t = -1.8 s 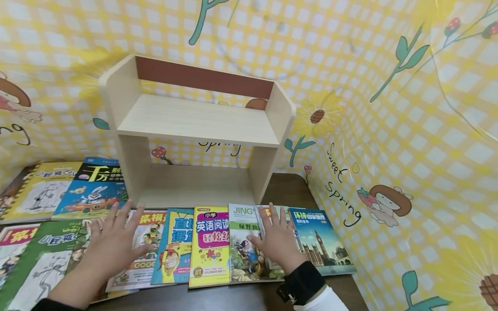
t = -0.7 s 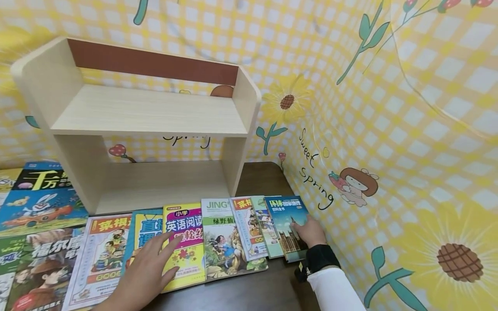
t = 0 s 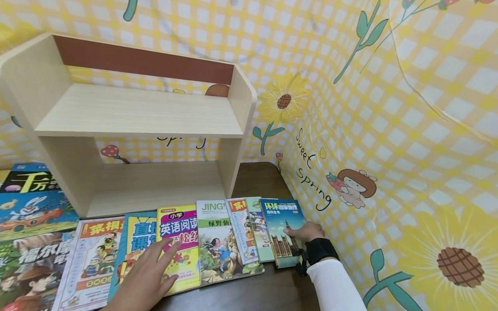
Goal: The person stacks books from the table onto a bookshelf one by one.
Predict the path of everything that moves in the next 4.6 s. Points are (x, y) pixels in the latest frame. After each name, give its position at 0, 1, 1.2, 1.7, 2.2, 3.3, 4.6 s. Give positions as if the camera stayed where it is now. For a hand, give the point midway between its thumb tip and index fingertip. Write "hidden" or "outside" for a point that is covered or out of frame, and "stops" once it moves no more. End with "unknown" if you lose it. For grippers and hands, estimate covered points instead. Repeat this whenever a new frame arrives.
blue book with Big Ben cover: (285, 229) (287, 231) (287, 232) (278, 238) (235, 245) (185, 264) (163, 240)
left hand: (176, 258) (179, 257) (179, 256) (176, 255) (169, 247) (140, 242) (115, 231)
right hand: (289, 229) (291, 228) (297, 231) (293, 231) (255, 225) (203, 227) (208, 195)

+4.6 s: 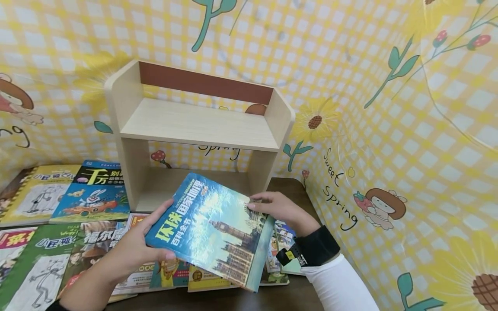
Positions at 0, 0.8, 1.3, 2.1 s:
blue book with Big Ben cover: (212, 229) (204, 171) (206, 154) (208, 136)
left hand: (168, 220) (157, 181) (163, 158) (169, 142)
right hand: (242, 199) (248, 182) (242, 168) (238, 149)

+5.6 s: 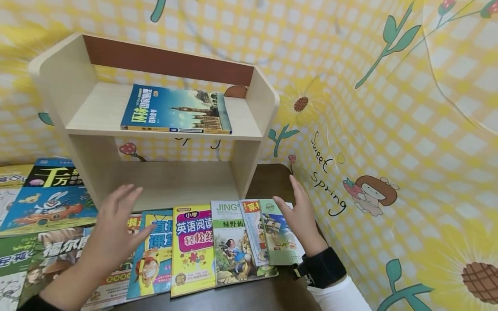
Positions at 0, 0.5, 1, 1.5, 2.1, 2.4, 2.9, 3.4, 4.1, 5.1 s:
pale green and white book: (283, 232) (283, 232) (284, 232) (282, 232) (281, 233) (282, 232) (285, 232) (296, 237) (257, 243) (204, 268)
left hand: (142, 207) (161, 245) (172, 258) (176, 259) (173, 260) (171, 260) (169, 260) (170, 260) (170, 259) (163, 258)
right hand: (274, 184) (289, 216) (279, 241) (278, 241) (279, 242) (286, 236) (293, 234) (303, 238) (267, 230) (216, 240)

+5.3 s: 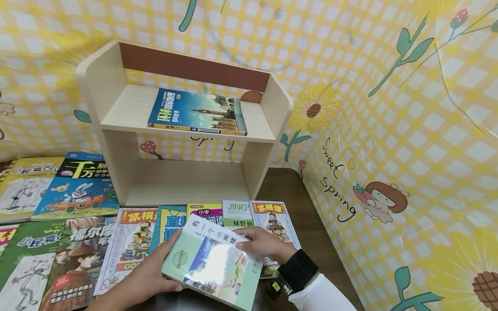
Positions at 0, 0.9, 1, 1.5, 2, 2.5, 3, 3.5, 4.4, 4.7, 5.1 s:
pale green and white book: (215, 262) (212, 258) (211, 256) (201, 235) (193, 222) (194, 221) (195, 208) (197, 199) (197, 199) (196, 198) (195, 192)
left hand: (177, 255) (175, 257) (175, 256) (165, 243) (156, 231) (158, 230) (162, 213) (168, 205) (168, 206) (168, 203) (164, 198)
right hand: (224, 238) (220, 236) (221, 232) (230, 206) (222, 212) (217, 224) (216, 214) (212, 205) (210, 204) (209, 202) (208, 199)

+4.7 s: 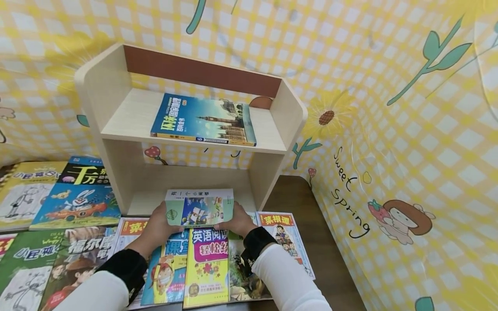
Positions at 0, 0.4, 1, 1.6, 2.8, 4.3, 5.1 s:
pale green and white book: (200, 207) (199, 201) (198, 195) (198, 192) stops
light blue cartoon book with red title banner: (284, 243) (284, 243) (284, 243) (284, 243) (284, 243) hidden (270, 251)
left hand: (171, 212) (167, 207) (164, 202) (166, 198) (169, 194) (179, 251) (178, 254)
right hand: (213, 212) (212, 208) (217, 202) (219, 199) (221, 200) unknown

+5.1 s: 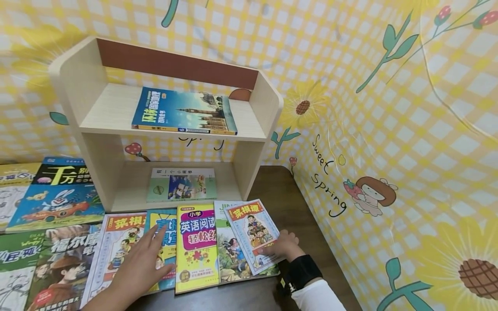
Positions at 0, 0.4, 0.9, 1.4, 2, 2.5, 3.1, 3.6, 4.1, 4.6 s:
light blue cartoon book with red title banner: (256, 235) (256, 236) (261, 236) (253, 241) (213, 258) (207, 257) (203, 247) (201, 236) (185, 213) (180, 195)
left hand: (166, 245) (165, 246) (166, 248) (171, 249) (170, 248) (168, 248) (165, 243) (162, 242) (143, 226) (136, 207)
right hand: (264, 243) (264, 242) (273, 235) (266, 233) (232, 237) (224, 235) (226, 217) (229, 201) (219, 207) (221, 200)

